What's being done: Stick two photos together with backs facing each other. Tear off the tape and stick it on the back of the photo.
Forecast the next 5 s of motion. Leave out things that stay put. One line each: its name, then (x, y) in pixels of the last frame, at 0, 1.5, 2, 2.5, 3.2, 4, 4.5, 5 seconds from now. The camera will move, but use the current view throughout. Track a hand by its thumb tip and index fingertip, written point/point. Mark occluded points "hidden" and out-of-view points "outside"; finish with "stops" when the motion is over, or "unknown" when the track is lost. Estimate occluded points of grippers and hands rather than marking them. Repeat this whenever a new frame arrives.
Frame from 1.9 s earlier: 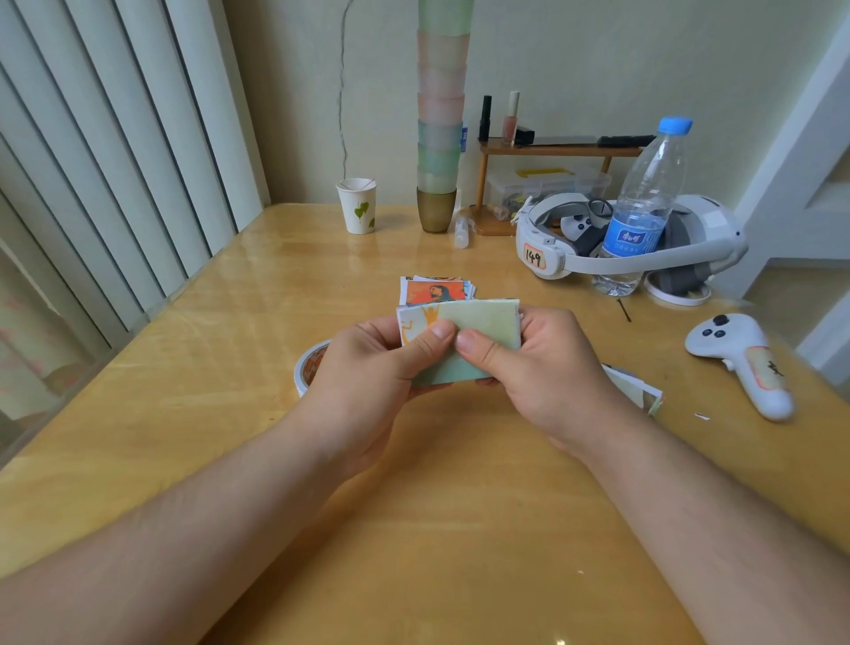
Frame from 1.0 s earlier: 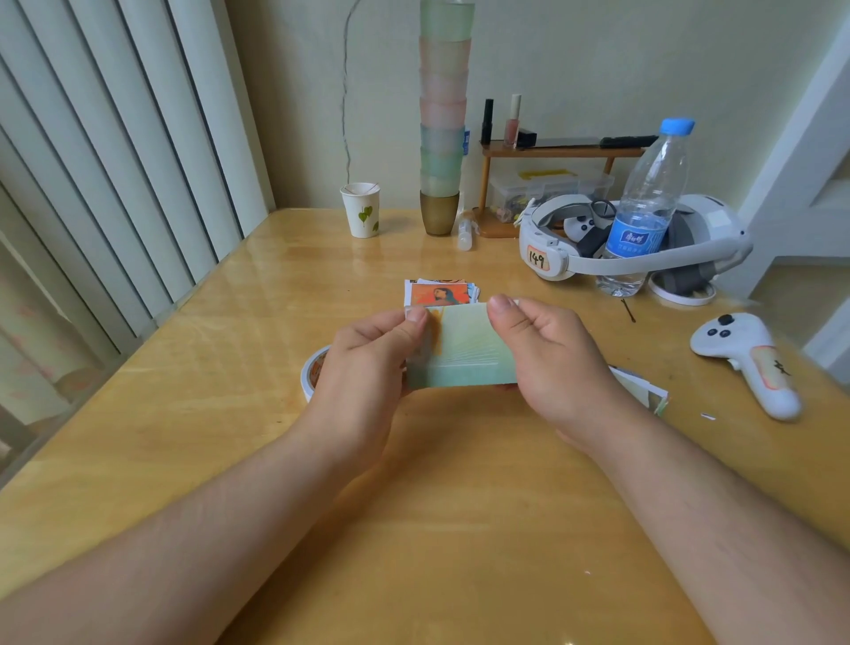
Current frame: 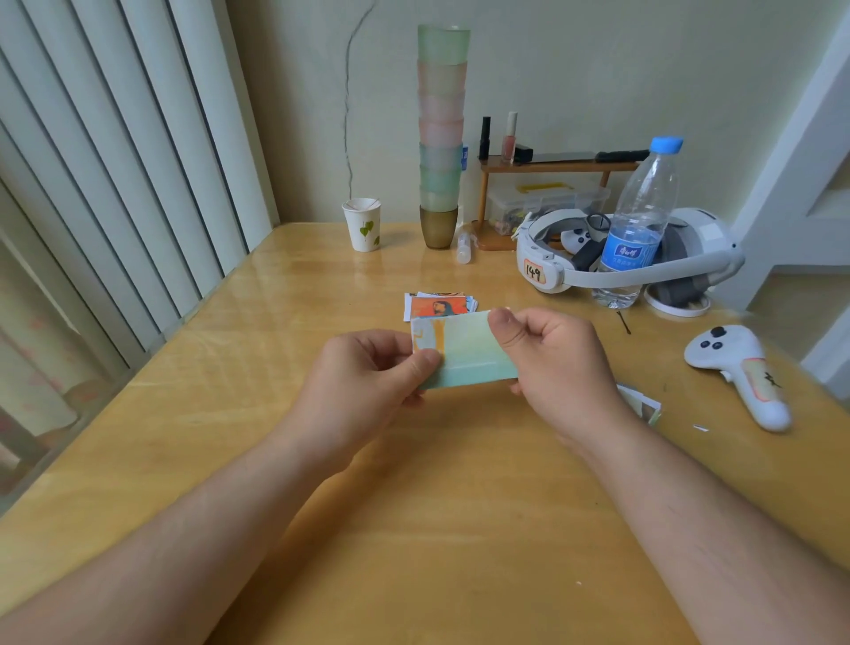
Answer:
green and yellow photo pair: (464, 350) (433, 307) stops
roll of double-sided tape: (336, 382) (336, 382) (336, 382) (336, 382) (388, 375) (392, 371) (392, 375) (410, 384)
left hand: (427, 351)/(436, 358) (412, 306)/(400, 300) (410, 307)/(407, 305) (390, 426)/(382, 381) (410, 403)/(396, 353) (410, 380)/(413, 369) (415, 373)/(417, 372) (421, 352)/(421, 365)
right hand: (491, 305)/(495, 348) (467, 304)/(462, 302) (463, 296)/(466, 307) (459, 339)/(441, 343) (427, 384)/(419, 366) (430, 374)/(432, 380) (433, 374)/(435, 379) (449, 341)/(444, 350)

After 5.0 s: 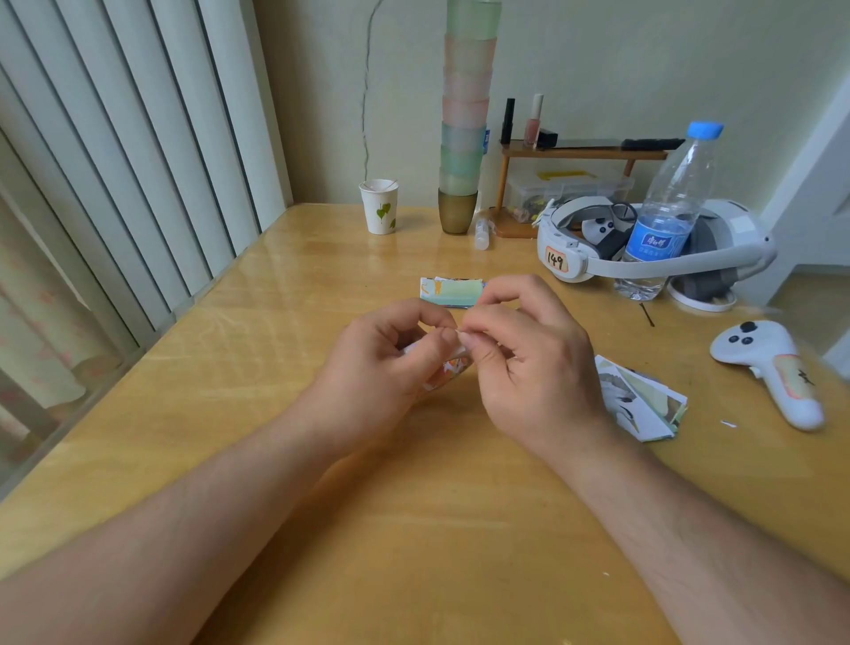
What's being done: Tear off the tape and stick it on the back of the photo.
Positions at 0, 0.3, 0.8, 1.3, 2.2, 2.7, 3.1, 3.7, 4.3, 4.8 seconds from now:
roll of double-sided tape: (441, 364) (437, 375) (356, 314) (362, 334) (332, 353) stops
small piece of tape with white backing: hidden (457, 339) (461, 337) (471, 331) (463, 302) (445, 301) (459, 320) (477, 317) (490, 315) (493, 310)
left hand: (447, 334)/(447, 347) (444, 320)/(450, 332) (380, 293)/(385, 297) (400, 360)/(420, 330) (461, 310)/(480, 301) (442, 308)/(452, 307) (428, 309)/(470, 322) (404, 280)/(492, 322) (431, 296)/(518, 322) (467, 319)/(515, 313)
right hand: (476, 323)/(471, 333) (477, 317)/(470, 324) (472, 334)/(465, 340) (471, 332)/(473, 329) (464, 312)/(455, 299) (478, 321)/(478, 279) (473, 310)/(452, 309) (467, 337)/(471, 300) (500, 321)/(499, 321) (494, 319)/(491, 326)

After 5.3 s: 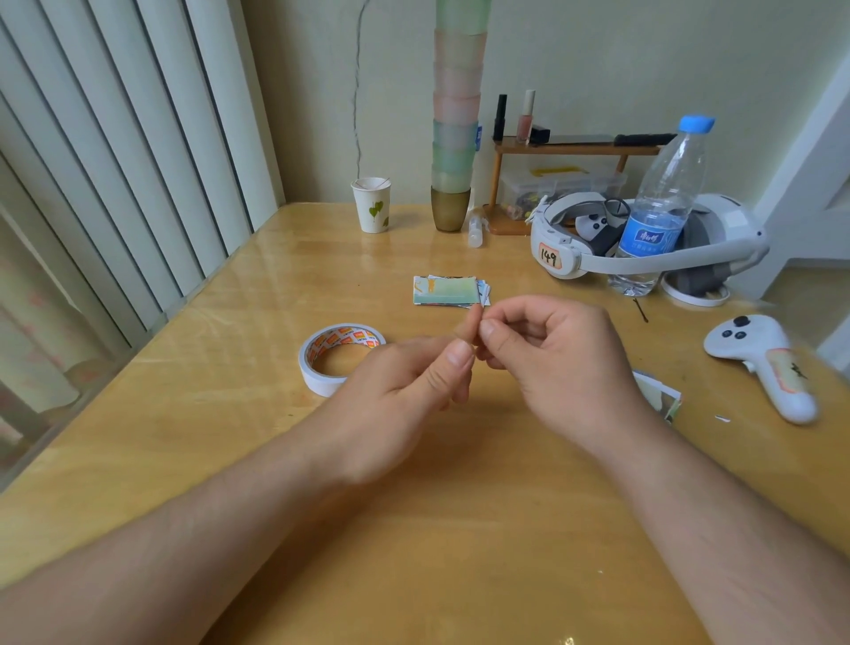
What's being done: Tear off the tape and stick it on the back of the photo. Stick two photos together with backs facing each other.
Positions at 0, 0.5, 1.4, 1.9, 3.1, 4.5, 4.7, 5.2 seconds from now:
small piece of tape with white backing: (481, 313) (487, 316) (509, 320) (522, 354) (522, 354) hidden hidden hidden
black and white crane photo: hidden hidden hidden hidden (629, 386) (501, 364) (507, 363) (506, 355)
left hand: (471, 341)/(476, 365) (415, 292)/(506, 316) (381, 276)/(474, 315) (400, 289)/(481, 335) (435, 299)/(509, 343) (459, 353)/(494, 343) (473, 374)/(495, 340) (475, 381)/(497, 326)
right hand: (483, 324)/(477, 332) (493, 314)/(490, 329) (515, 325)/(518, 334) (556, 326)/(527, 334) (601, 355)/(605, 358) (506, 332)/(491, 333) (508, 331)/(496, 334) (514, 345)/(483, 319)

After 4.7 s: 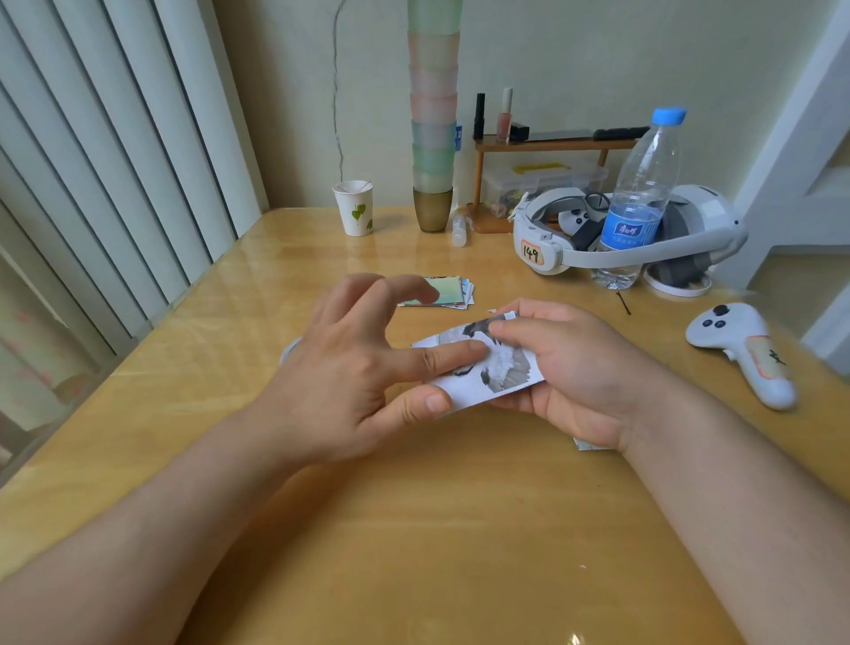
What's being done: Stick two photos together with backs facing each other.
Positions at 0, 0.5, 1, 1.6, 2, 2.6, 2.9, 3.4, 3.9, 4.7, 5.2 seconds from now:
black and white crane photo: (483, 362) (480, 354) (484, 357) (480, 339) (488, 340) (478, 338) (472, 351) (471, 348) (475, 355) stops
pale green photo with printed text: (588, 446) (588, 446) (588, 446) (588, 446) (588, 446) (588, 446) (588, 446) (588, 446) (588, 446) (588, 446) (596, 407)
left hand: (448, 374)/(472, 338) (450, 380)/(473, 324) (422, 329)/(471, 328) (442, 359)/(465, 290) (476, 402)/(465, 287) (445, 352)/(413, 266) (438, 353)/(450, 343) (431, 330)/(447, 331) (430, 337)/(444, 337) stops
right hand: (485, 330)/(473, 333) (489, 343)/(459, 318) (476, 343)/(460, 314) (492, 324)/(459, 297) (485, 327)/(454, 302) (485, 336)/(464, 309) (482, 343)/(471, 323) (504, 323)/(500, 342) (515, 325)/(513, 326) (527, 320)/(520, 331) (571, 414)/(554, 368)

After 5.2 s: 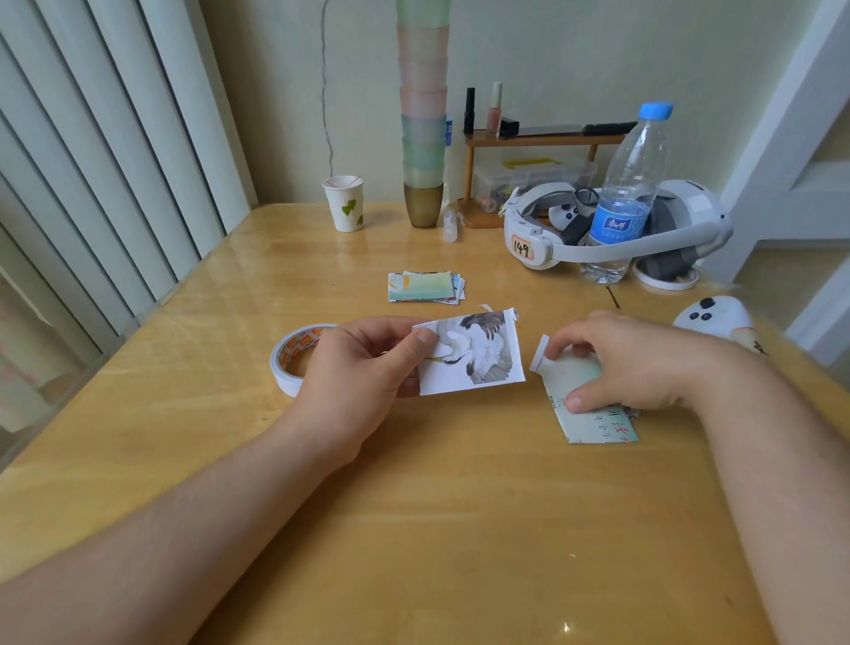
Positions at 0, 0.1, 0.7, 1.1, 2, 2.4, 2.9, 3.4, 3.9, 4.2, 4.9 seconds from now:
black and white crane photo: (469, 352) (468, 352) (461, 344) (460, 339) (459, 335) (465, 330) (466, 332) (467, 333) (458, 329) (457, 330) (469, 342)
pale green photo with printed text: (586, 399) (587, 399) (535, 300) (526, 273) (455, 335) (463, 332) (462, 332) (461, 331) (447, 328) (447, 328) (458, 341)
left hand: (426, 334)/(439, 336) (426, 333)/(436, 335) (413, 338)/(436, 328) (413, 337)/(436, 326) (413, 325)/(438, 318) (410, 332)/(441, 318) (409, 325)/(439, 318) (414, 329)/(440, 318) (402, 324)/(430, 314) (401, 324)/(429, 315) (413, 329)/(444, 321)
right hand: (561, 406)/(545, 362) (562, 405)/(555, 367) (551, 293)/(532, 274) (550, 277)/(537, 262) (480, 323)/(480, 324) (488, 320)/(489, 326) (486, 320)/(490, 326) (485, 318)/(491, 328) (472, 318)/(502, 326) (474, 319)/(503, 323) (450, 342)/(468, 299)

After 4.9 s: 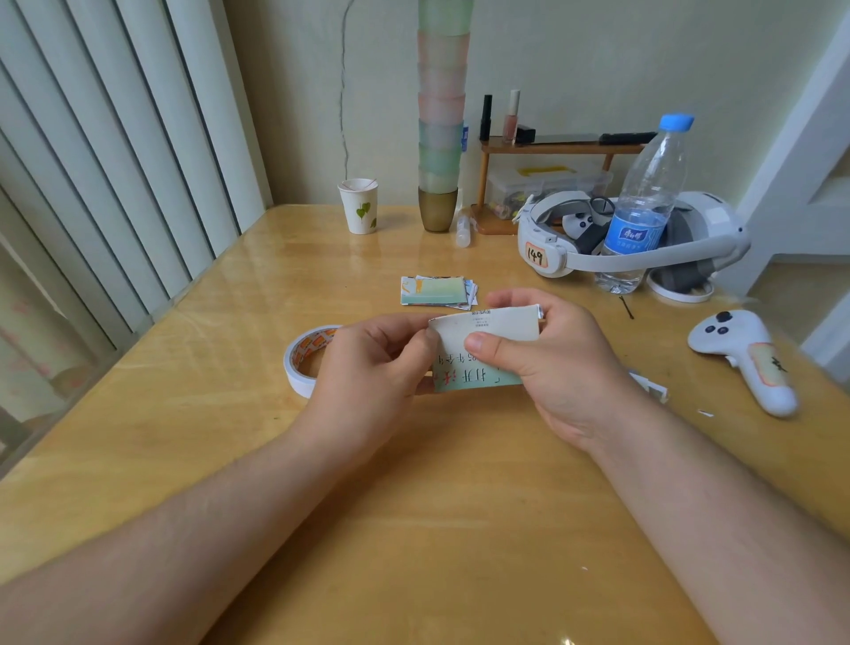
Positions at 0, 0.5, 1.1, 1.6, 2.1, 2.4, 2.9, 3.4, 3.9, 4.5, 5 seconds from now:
black and white crane photo: (483, 348) (475, 348) (471, 359) (458, 371) (451, 357) (459, 350) (457, 342) (454, 327) (465, 315) (438, 259) (430, 283)
pale green photo with printed text: (483, 348) (475, 348) (471, 359) (458, 371) (451, 357) (459, 350) (457, 342) (454, 327) (465, 315) (438, 259) (430, 283)
left hand: (428, 333)/(460, 327) (452, 339)/(472, 338) (464, 345)/(482, 343) (457, 334)/(451, 375) (444, 326)/(467, 350) (449, 343)/(467, 347) (454, 353)/(457, 350) (430, 351)/(447, 334) (418, 331)/(429, 304) (405, 261)/(406, 275) (410, 285)/(397, 288)
right hand: (465, 348)/(484, 305) (465, 347)/(467, 322) (463, 339)/(464, 339) (464, 323)/(455, 346) (461, 327)/(447, 343) (469, 320)/(460, 347) (466, 339)/(471, 368) (472, 344)/(475, 366) (492, 322)/(504, 354) (467, 250)/(485, 288) (455, 271)/(478, 289)

